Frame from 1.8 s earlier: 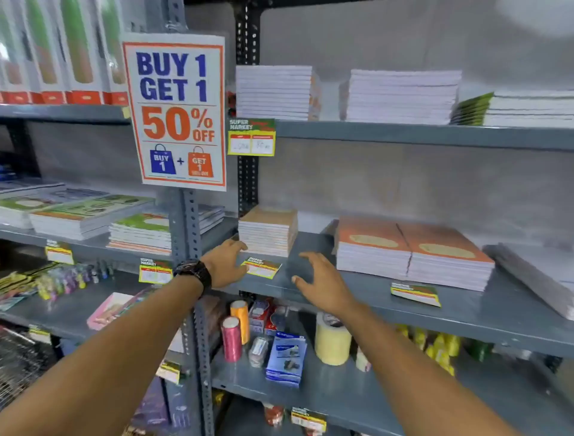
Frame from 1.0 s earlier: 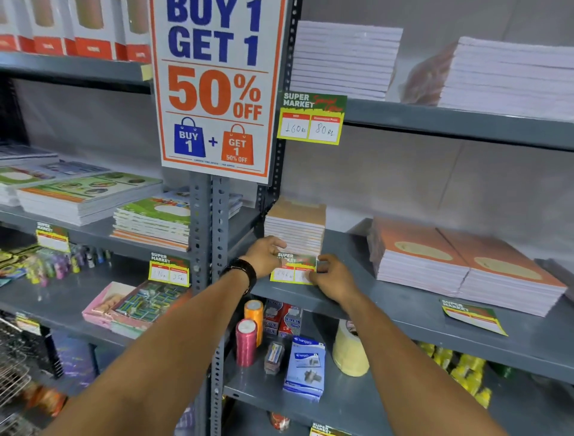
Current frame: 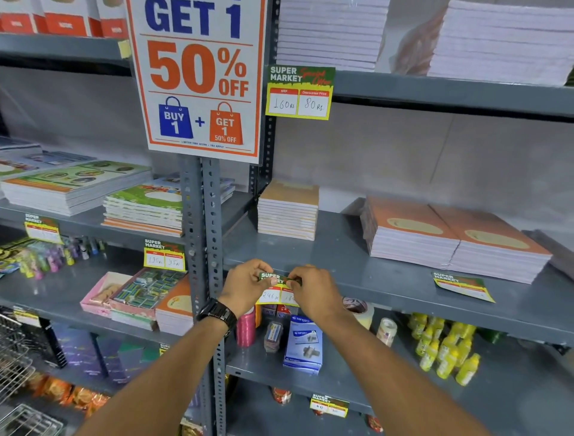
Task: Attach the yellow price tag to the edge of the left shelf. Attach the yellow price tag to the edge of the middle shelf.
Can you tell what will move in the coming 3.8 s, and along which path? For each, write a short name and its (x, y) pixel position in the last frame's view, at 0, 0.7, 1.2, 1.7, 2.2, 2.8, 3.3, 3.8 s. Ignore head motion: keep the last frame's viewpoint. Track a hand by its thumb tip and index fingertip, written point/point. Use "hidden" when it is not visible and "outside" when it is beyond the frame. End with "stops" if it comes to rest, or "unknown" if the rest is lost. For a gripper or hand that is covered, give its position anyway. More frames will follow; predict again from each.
yellow and green price tag: (463, 286) (463, 286) (463, 286) (463, 286) (463, 286) (459, 286) (462, 287) (481, 325)
left hand: (277, 281)/(271, 275) (274, 277)/(270, 269) (269, 273)/(268, 275) (269, 280)/(268, 276) (280, 281)/(268, 274) (407, 276)/(396, 260) (471, 282)/(439, 261) (488, 316)/(488, 309)
right hand: (290, 278)/(289, 279) (291, 281)/(293, 270) (288, 275)/(289, 268) (295, 283)/(291, 271) (333, 292)/(326, 275) (475, 291)/(481, 272) (484, 285)/(481, 274) (505, 323)/(508, 316)

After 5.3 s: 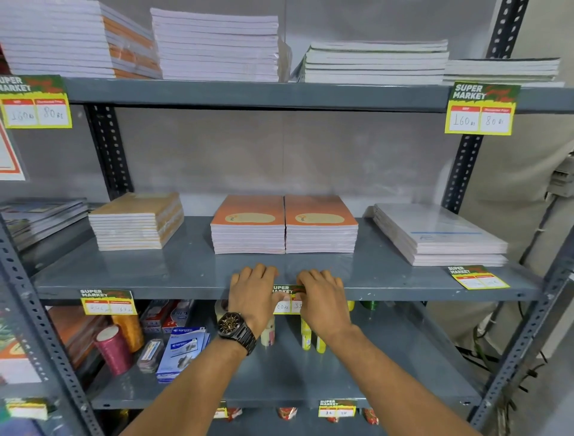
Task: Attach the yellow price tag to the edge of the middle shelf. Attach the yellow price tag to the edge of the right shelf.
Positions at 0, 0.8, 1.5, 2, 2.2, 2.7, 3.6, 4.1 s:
yellow and green price tag: (478, 277) (478, 277) (478, 277) (467, 277) (474, 277) (472, 277) (485, 304) (482, 303)
left hand: (287, 292)/(276, 275) (274, 292)/(275, 281) (282, 288)/(274, 274) (417, 279)/(411, 274) (459, 276)/(453, 273) (464, 269)/(463, 262) (486, 295)/(480, 296) (487, 291)/(469, 284)
right hand: (305, 296)/(300, 287) (301, 293)/(299, 282) (332, 294)/(331, 285) (490, 271)/(490, 264) (493, 273)/(501, 266) (486, 273)/(491, 260) (498, 296)/(503, 294) (495, 294)/(506, 292)

